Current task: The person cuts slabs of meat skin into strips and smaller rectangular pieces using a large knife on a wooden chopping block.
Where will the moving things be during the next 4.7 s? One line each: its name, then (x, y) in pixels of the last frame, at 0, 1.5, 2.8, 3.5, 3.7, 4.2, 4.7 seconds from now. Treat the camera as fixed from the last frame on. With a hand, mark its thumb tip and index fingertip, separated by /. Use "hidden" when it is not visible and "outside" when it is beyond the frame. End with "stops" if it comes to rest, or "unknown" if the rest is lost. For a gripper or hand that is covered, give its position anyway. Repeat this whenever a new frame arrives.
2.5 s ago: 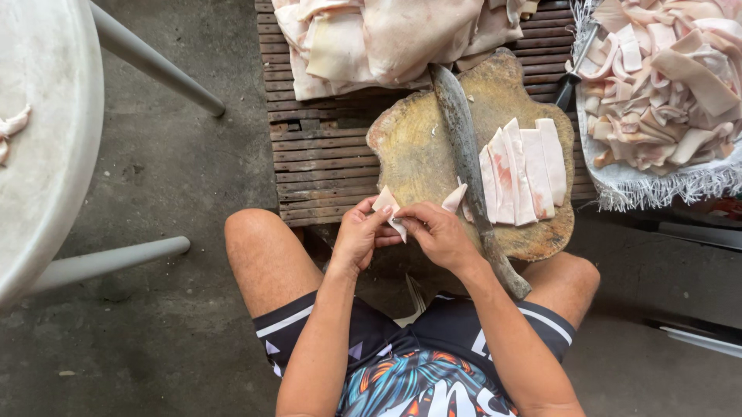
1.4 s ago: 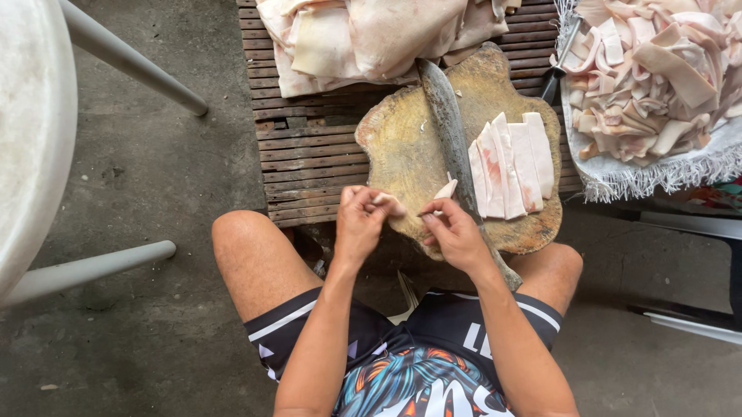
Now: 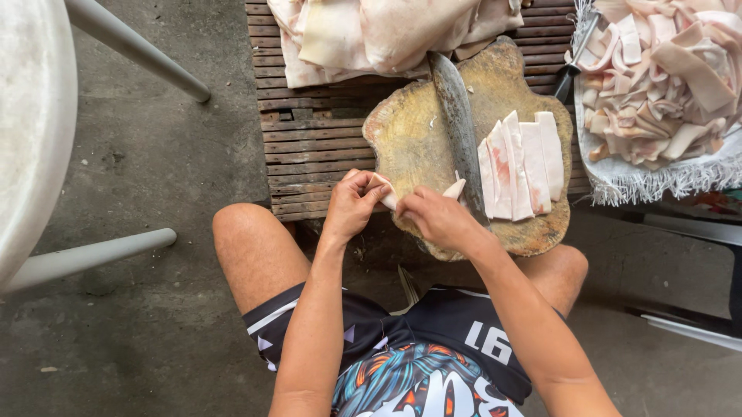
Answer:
small wedge-shaped skin piece: (386, 195) (421, 192) (418, 195) (419, 179) (421, 171) (425, 151) (425, 151)
small narrow skin strip: (454, 190) (454, 190) (454, 190) (454, 190) (454, 190) (440, 229) (415, 209)
small razor blade: hidden hidden hidden (413, 259) (444, 298) (461, 286) (431, 225)
left hand: (386, 187)/(387, 185) (418, 182)/(422, 172) (424, 177)/(421, 174) (422, 159)/(423, 151) (454, 161)/(445, 150) (459, 223)/(443, 205) (419, 197)/(416, 178)
right hand: (405, 213)/(401, 209) (424, 206)/(421, 199) (426, 252)/(423, 246) (423, 260)/(422, 253) (451, 296)/(446, 291) (467, 285)/(462, 282) (440, 224)/(434, 219)

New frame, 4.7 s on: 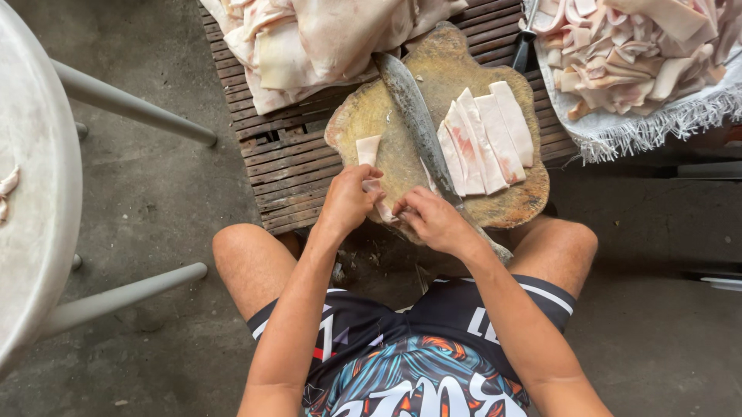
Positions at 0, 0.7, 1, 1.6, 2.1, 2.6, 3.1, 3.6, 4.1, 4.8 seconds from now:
small narrow skin strip: (381, 204) (379, 202) (377, 208) (379, 211) (383, 210) (378, 188) (377, 199) stops
left hand: (383, 192)/(377, 174) (381, 184)/(379, 178) (380, 185)/(377, 179) (381, 186)/(379, 179) (392, 202)/(386, 188) (382, 180)/(375, 174) (386, 178)/(375, 175) (381, 179)/(373, 177) (383, 176)/(374, 173) (384, 174)/(374, 174)
right hand: (405, 215)/(398, 210) (387, 225)/(380, 225) (396, 246)/(392, 245) (393, 247)/(388, 245) (419, 220)/(414, 213) (384, 202)/(377, 193) (383, 206)/(378, 198) (384, 198)/(381, 193) (389, 200)/(382, 196) (387, 245)/(386, 241)

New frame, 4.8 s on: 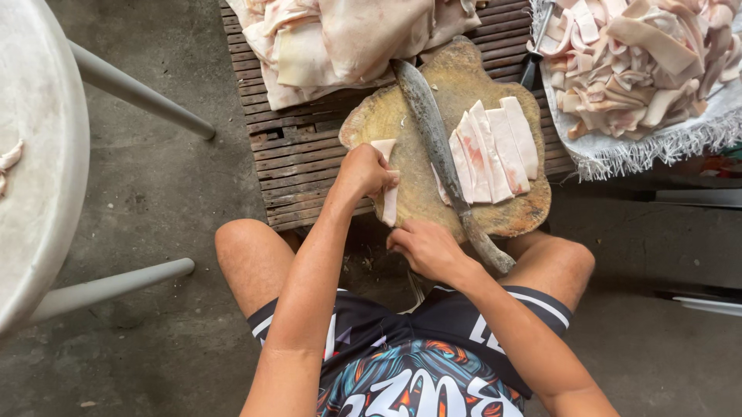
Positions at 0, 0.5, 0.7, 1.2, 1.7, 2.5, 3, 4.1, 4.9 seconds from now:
large machete knife: (443, 164) (443, 164) (443, 164) (443, 164) (443, 164) (443, 164) (448, 164) (689, 98) (737, 135)
small wedge-shaped skin piece: (384, 148) (384, 148) (384, 148) (384, 148) (384, 148) (384, 148) (399, 158) hidden hidden
small narrow skin strip: (391, 199) (385, 195) (385, 187) (388, 189) (383, 195) (364, 161) hidden hidden hidden
bunch of cut skin strips: (493, 152) (493, 152) (493, 152) (493, 152) (493, 152) (493, 152) (493, 152) (518, 133) outside
small razor blade: hidden hidden hidden hidden (379, 273) (368, 206) (326, 201) stops
left hand: (394, 177)/(384, 177) (390, 197)/(387, 158) (387, 195)/(385, 169) (387, 193)/(387, 170) (386, 192)/(382, 172) (373, 160)/(369, 151) (379, 172)/(367, 158) (527, 149)/(489, 98) outside
right hand: (396, 248)/(394, 244) (412, 236)/(409, 230) (389, 215)/(388, 210) (390, 219)/(389, 212) (387, 277)/(383, 270) (347, 230)/(345, 230) (459, 245)/(468, 212) (559, 210)/(561, 207) (587, 225)/(588, 220)

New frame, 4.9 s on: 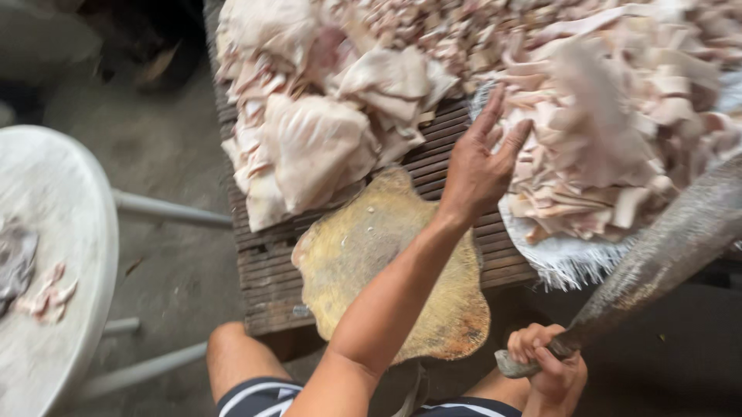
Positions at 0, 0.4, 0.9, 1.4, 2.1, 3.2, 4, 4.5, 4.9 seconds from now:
large machete knife: (649, 264) (467, 256) (449, 263) (457, 287) (460, 294) (457, 283) (400, 290) stops
small razor blade: (301, 310) (301, 310) (301, 310) (301, 310) (301, 310) (301, 310) hidden hidden (407, 318)
squarish ridged skin slab: (319, 148) (316, 155) (339, 223) (414, 263) (312, 233) (345, 290) (345, 290) (345, 290) (354, 290)
left hand: (513, 140)/(485, 106) (313, 196)/(290, 153) (288, 244)/(300, 235) (359, 319)/(338, 277) (308, 288)/(308, 267) (337, 375)/(337, 353) (269, 322)/(281, 316) (297, 315)/(305, 304) (355, 310)/(357, 321)
right hand: (540, 352)/(540, 347) (489, 348)/(487, 345) (483, 342)/(480, 337) (479, 353)/(478, 350) (471, 341)/(469, 338) (466, 344)/(466, 345) (295, 359)/(292, 332) (318, 379)/(310, 367) (396, 326)/(394, 314)

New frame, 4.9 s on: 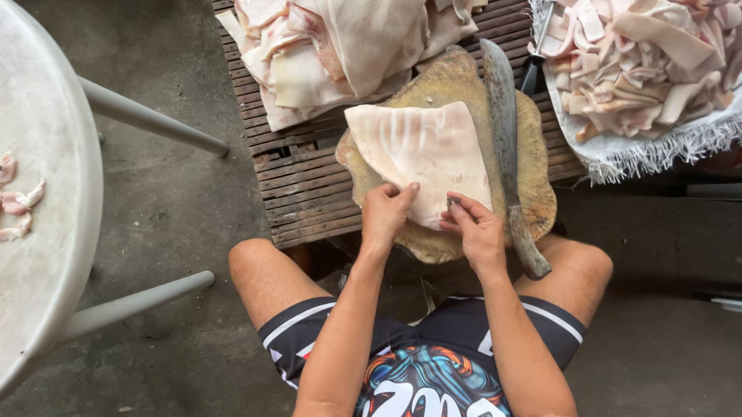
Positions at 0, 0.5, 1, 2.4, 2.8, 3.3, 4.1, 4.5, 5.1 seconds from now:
small razor blade: (450, 204) (419, 202) (401, 215) hidden hidden hidden (432, 199) (447, 180) (440, 186)
squarish ridged skin slab: (423, 160) (416, 153) (418, 151) (417, 152) (419, 147) (414, 156) (399, 154) (400, 162) (306, 181)
left hand: (411, 187)/(406, 202) (399, 193)/(401, 203) (396, 189)/(399, 195) (394, 196)/(395, 195) (395, 198)/(398, 195) (391, 196)/(393, 197) (361, 169)/(356, 177) (394, 169)/(347, 157) (305, 198)/(283, 181)
right hand: (453, 205)/(448, 194) (424, 205)/(419, 198) (415, 210)/(409, 202) (423, 214)/(418, 207) (429, 219)/(424, 211) (418, 217)/(414, 210) (438, 205)/(433, 198) (456, 182)/(454, 173) (449, 186)/(446, 175)

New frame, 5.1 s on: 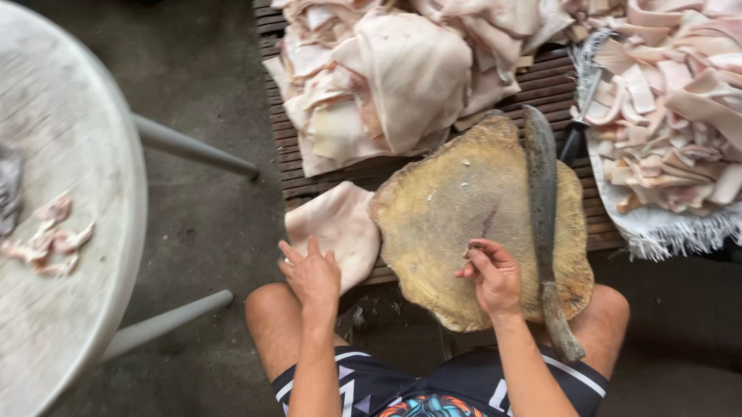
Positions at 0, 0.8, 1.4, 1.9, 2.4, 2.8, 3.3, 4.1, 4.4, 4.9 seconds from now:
small razor blade: (468, 254) (469, 256) (492, 261) (500, 264) (519, 286) (488, 270) (455, 253) (432, 260) hidden hidden
triangular skin slab: hidden (420, 68) (410, 234) (433, 231) (457, 233) (439, 207) (430, 205) stops
left hand: (332, 243)/(314, 225) (419, 110)/(413, 105) (364, 282)/(374, 256) (412, 264)/(426, 247) (472, 189)/(494, 177) (412, 252)/(390, 241) (427, 263)/(418, 243) (406, 260)/(416, 255) (403, 260)/(414, 257) (402, 260)/(412, 259)
right hand: (477, 250)/(475, 239) (480, 258)/(478, 247) (501, 265)/(502, 253) (511, 267)/(513, 256) (523, 286)/(522, 277) (456, 274)/(451, 266) (460, 257)/(454, 251) (440, 273)/(434, 266) (429, 276)/(424, 269) (431, 281)/(424, 276)

